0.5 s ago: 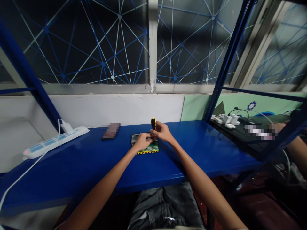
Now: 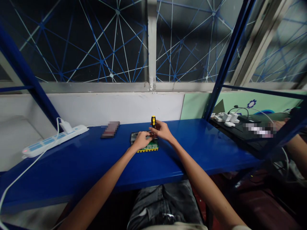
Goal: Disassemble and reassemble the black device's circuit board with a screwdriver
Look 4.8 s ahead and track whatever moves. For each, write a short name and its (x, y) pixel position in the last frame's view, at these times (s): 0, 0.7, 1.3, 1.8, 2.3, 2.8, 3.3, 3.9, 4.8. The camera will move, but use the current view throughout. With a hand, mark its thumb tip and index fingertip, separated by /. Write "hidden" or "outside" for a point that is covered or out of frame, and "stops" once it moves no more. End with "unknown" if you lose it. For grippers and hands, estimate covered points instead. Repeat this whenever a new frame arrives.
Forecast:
yellow and black screwdriver: (153, 123) (154, 124) (155, 124) (154, 124) (154, 124) (154, 124) (155, 124) (156, 121) (170, 115)
left hand: (154, 137)/(156, 137) (154, 137)/(155, 137) (154, 138)/(156, 137) (154, 138)/(156, 137) (153, 138)/(155, 138) (153, 137)/(155, 137) (154, 138)/(157, 137) (153, 139)/(157, 137) (160, 132)/(162, 130)
right hand: (150, 129)/(151, 127) (150, 128)/(151, 128) (150, 127)/(152, 129) (149, 128)/(152, 130) (150, 128)/(152, 130) (149, 128)/(152, 129) (149, 127)/(151, 129) (152, 124)/(155, 128) (166, 115)/(167, 120)

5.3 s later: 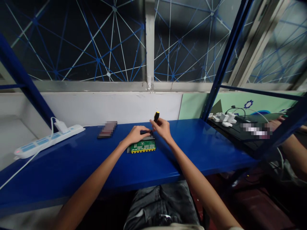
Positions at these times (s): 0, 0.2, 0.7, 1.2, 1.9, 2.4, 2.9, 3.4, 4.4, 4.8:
yellow and black screwdriver: (156, 119) (144, 125) (144, 126) stops
left hand: (150, 133)/(152, 132) (140, 141)/(142, 139) (144, 144)/(145, 146) stops
right hand: (152, 120)/(154, 125) (138, 128)/(143, 133) (139, 130)/(145, 135) (139, 132)/(144, 136) (140, 134)/(145, 136) (140, 134)/(143, 135) stops

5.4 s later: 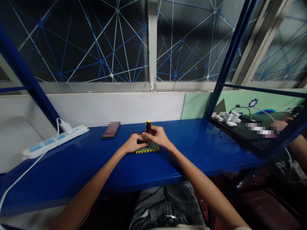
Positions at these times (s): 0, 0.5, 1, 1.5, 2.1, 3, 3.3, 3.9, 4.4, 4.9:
yellow and black screwdriver: (148, 128) (148, 128) (148, 128) (148, 129) (148, 128) (148, 128) (147, 129) (149, 126) (162, 117) (181, 113)
left hand: (149, 144)/(149, 145) (148, 145)/(149, 145) (149, 145)/(149, 145) (148, 145)/(149, 145) (148, 145)/(149, 145) (148, 145)/(148, 144) (148, 144)/(149, 144) (149, 143)/(149, 143) (149, 142)/(150, 141) (164, 137)/(165, 137)
right hand: (143, 134)/(146, 135) (143, 134)/(146, 135) (143, 134)/(146, 136) (143, 135)/(145, 136) (143, 135)/(146, 136) (143, 135)/(145, 136) (143, 135)/(145, 136) (145, 131)/(148, 131) (158, 118)/(160, 117) (178, 112)/(179, 115)

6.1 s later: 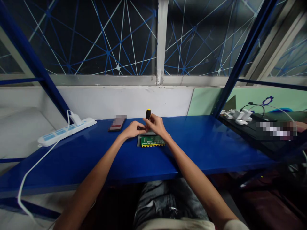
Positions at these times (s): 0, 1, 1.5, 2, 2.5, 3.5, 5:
right hand: (144, 119)/(148, 123) (141, 127)/(147, 126) (142, 128)/(144, 129) (141, 127)/(143, 129) (142, 126)/(144, 127) (141, 126)/(143, 128) (142, 124)/(145, 129)

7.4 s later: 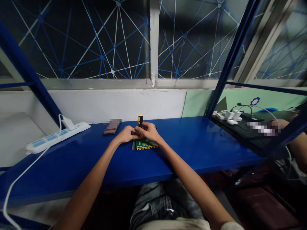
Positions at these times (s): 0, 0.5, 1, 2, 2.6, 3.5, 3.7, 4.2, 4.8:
yellow and black screwdriver: (140, 122) (140, 122) (142, 123) (159, 114) (171, 128) (169, 132) (169, 132) (169, 133) hidden
green circuit board with yellow ports: (147, 144) (147, 144) (147, 144) (147, 144) (147, 144) (147, 144) (147, 144) (148, 142) (148, 136)
left hand: (141, 138)/(142, 136) (140, 138)/(142, 136) (140, 138)/(142, 136) (142, 136)/(142, 136) (165, 135)/(168, 134) (144, 150)/(146, 138) (144, 151)/(146, 139) (146, 151)/(146, 140) (146, 142)/(146, 131)
right hand: (136, 128)/(138, 131) (136, 128)/(138, 131) (136, 128)/(138, 130) (153, 116)/(155, 118) (168, 129)/(170, 128) (165, 128)/(172, 128) (165, 126)/(171, 127) (173, 126)/(169, 128) (157, 133)/(158, 128)

